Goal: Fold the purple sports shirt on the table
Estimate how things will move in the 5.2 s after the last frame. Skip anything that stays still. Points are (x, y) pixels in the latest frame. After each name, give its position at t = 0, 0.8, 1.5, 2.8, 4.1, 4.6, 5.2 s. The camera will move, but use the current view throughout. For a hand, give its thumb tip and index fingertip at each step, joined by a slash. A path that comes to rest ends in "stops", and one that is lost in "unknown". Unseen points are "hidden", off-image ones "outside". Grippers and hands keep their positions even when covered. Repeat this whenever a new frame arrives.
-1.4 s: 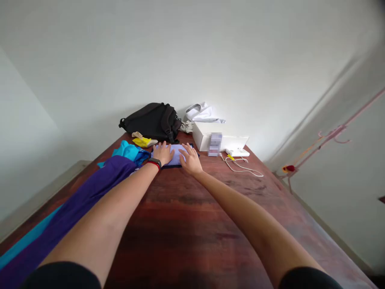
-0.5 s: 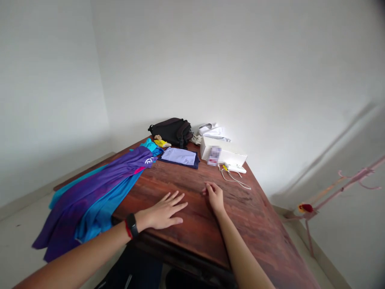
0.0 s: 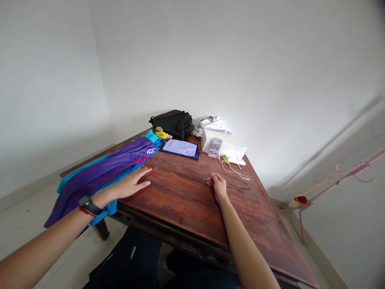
purple sports shirt: (96, 177) (100, 173) hidden (163, 182) (189, 241) (184, 221) (183, 220)
left hand: (151, 182)/(152, 170) (143, 156)/(141, 149) unknown
right hand: (211, 174)/(209, 174) (215, 174)/(214, 173) (215, 173)/(213, 173) (198, 215)/(186, 202) (262, 194)/(260, 191) (219, 181)/(220, 179) (227, 183)/(232, 189)

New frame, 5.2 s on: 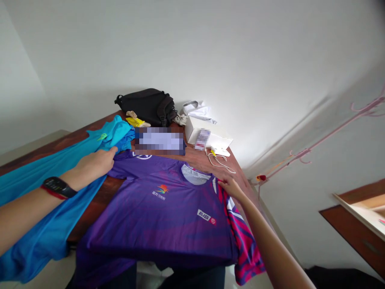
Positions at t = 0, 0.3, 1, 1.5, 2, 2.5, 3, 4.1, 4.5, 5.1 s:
purple sports shirt: (168, 221) (168, 221) (167, 221) (165, 223) (163, 228) (162, 232) (165, 225) stops
left hand: (112, 158)/(114, 152) (148, 166)/(152, 156) (157, 158)/(152, 158) (141, 160)/(133, 161) (164, 163)/(159, 161) (174, 161)/(171, 160) (169, 153)/(169, 151) (177, 176)/(172, 160) (180, 191)/(184, 175) (180, 191)/(184, 175)
right hand: (217, 181)/(222, 186) (210, 175)/(214, 180) (229, 200)/(233, 207) (236, 198)/(240, 203) unknown

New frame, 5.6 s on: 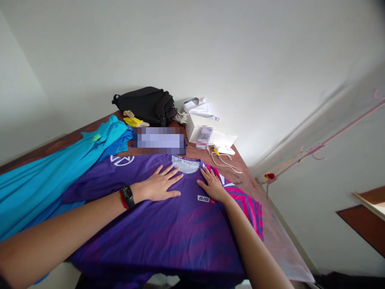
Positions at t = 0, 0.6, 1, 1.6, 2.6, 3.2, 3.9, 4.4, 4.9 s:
purple sports shirt: (165, 229) (165, 229) (165, 229) (165, 229) (165, 229) (165, 229) (163, 224) (161, 221) (160, 219)
right hand: (197, 181)/(201, 169) (188, 192)/(185, 178) (194, 186)/(197, 171) (190, 199)/(187, 178) (198, 181)/(200, 168) (209, 172)/(207, 168) unknown

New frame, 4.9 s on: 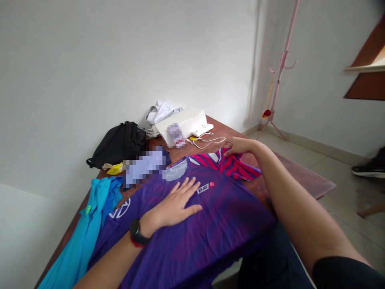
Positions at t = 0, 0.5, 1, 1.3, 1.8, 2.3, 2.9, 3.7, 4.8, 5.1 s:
left hand: (201, 209)/(201, 184) (216, 160)/(223, 160) (214, 164)/(211, 160) (216, 171)/(212, 160) (211, 173)/(213, 170) (212, 177)/(215, 173) (211, 177)/(214, 177) (207, 180)/(208, 181) (200, 168)/(206, 166) (200, 165)/(203, 162)
right hand: (225, 157)/(219, 151) (210, 156)/(206, 153) unknown

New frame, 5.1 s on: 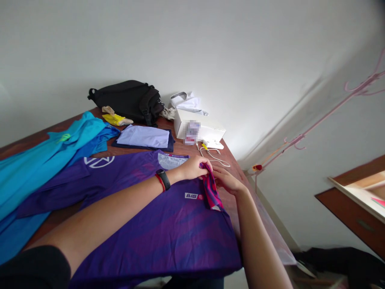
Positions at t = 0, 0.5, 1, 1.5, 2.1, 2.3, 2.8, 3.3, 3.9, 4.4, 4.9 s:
purple sports shirt: (159, 226) (161, 226) (159, 226) (160, 226) (161, 224) (161, 223) (164, 221) (164, 215) (171, 217) (167, 213) (169, 211)
left hand: (207, 172)/(212, 172) (207, 167)/(211, 164) (197, 173)/(200, 164) (189, 178)/(196, 173) (191, 171)/(193, 168) (194, 173)/(194, 166) (188, 179)/(191, 168) (191, 206)/(190, 203) (204, 210)/(198, 202) (217, 210)/(220, 192) (218, 223)/(224, 207)
right hand: (208, 172)/(203, 170) (207, 173)/(202, 162) (210, 171)/(208, 169) (209, 172)/(208, 169) (210, 171)/(209, 168) (211, 171)/(210, 168) (211, 171)/(209, 168) (211, 171)/(209, 169) (212, 171)/(210, 167) (214, 168)/(212, 167) (207, 163)/(208, 169)

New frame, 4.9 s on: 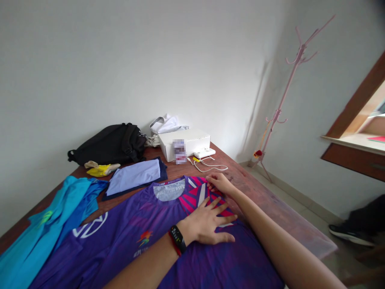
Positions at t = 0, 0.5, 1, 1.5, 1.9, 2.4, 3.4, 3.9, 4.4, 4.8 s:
purple sports shirt: (174, 259) (166, 262) (162, 271) stops
left hand: (237, 242)/(238, 219) (239, 244)/(238, 219) (240, 257)/(241, 220) (239, 257)/(243, 222) (238, 242)/(239, 216) (220, 213)/(212, 191) unknown
right hand: (205, 177)/(208, 182) (208, 175)/(211, 182) (209, 178)/(210, 188) (209, 171)/(210, 175) (209, 172)/(208, 175) (209, 172)/(210, 175) (209, 174)/(208, 178) stops

